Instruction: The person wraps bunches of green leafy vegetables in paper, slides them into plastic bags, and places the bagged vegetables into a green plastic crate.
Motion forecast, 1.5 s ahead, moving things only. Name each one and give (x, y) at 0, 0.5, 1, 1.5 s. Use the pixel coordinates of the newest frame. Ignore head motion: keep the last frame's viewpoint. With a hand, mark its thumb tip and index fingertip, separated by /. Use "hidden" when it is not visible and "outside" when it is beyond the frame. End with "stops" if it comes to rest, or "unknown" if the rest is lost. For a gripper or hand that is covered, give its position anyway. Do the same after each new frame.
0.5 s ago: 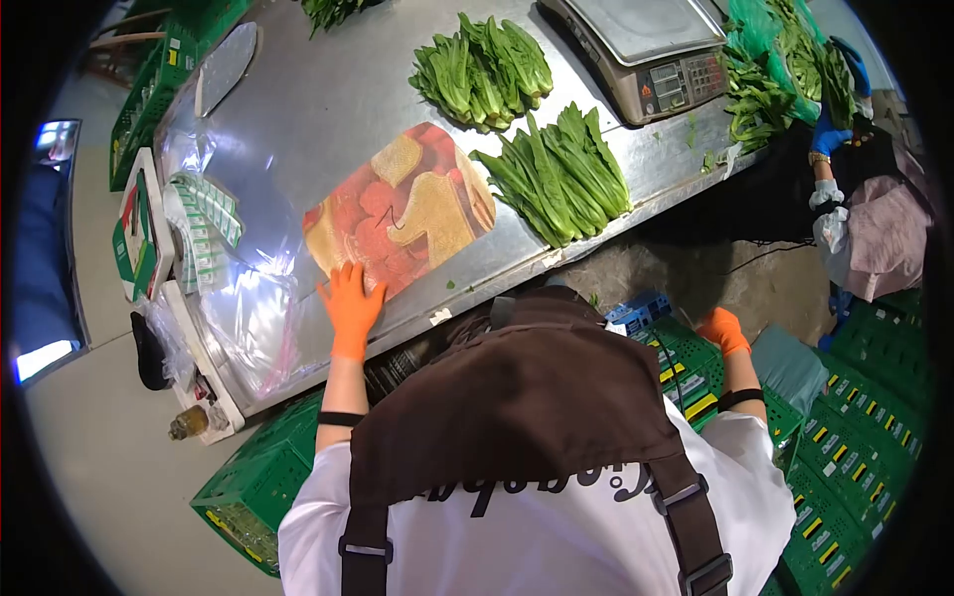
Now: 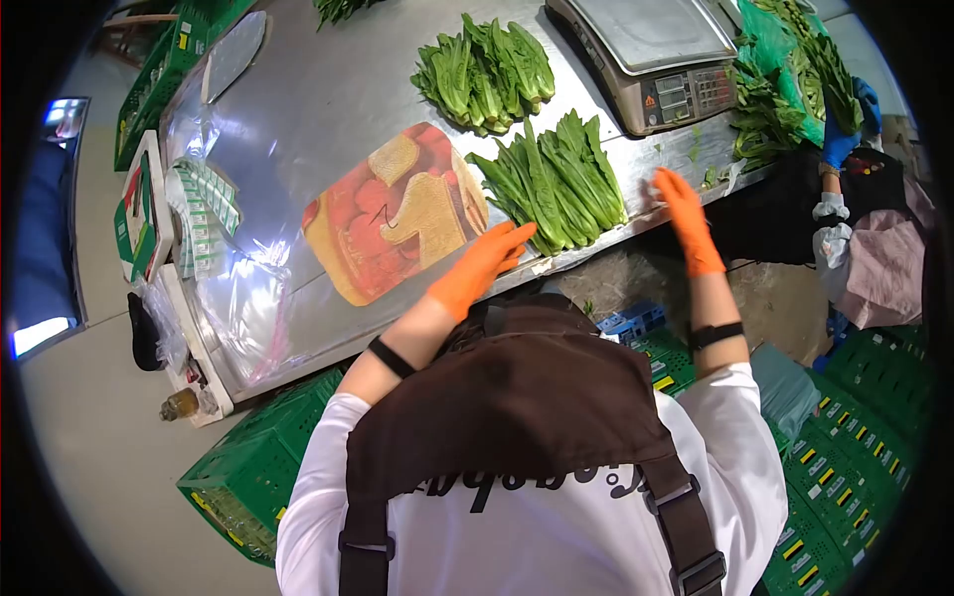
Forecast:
bunch of long green leafy vegetables: (555, 186) (528, 216) (380, 200) (386, 200)
left hand: (523, 231)/(525, 235) (534, 284)/(506, 221) (379, 238)/(366, 218) (343, 277)/(317, 277)
right hand: (654, 182)/(655, 177) (552, 281)/(572, 195) (412, 231)/(419, 176) (616, 272)/(627, 254)

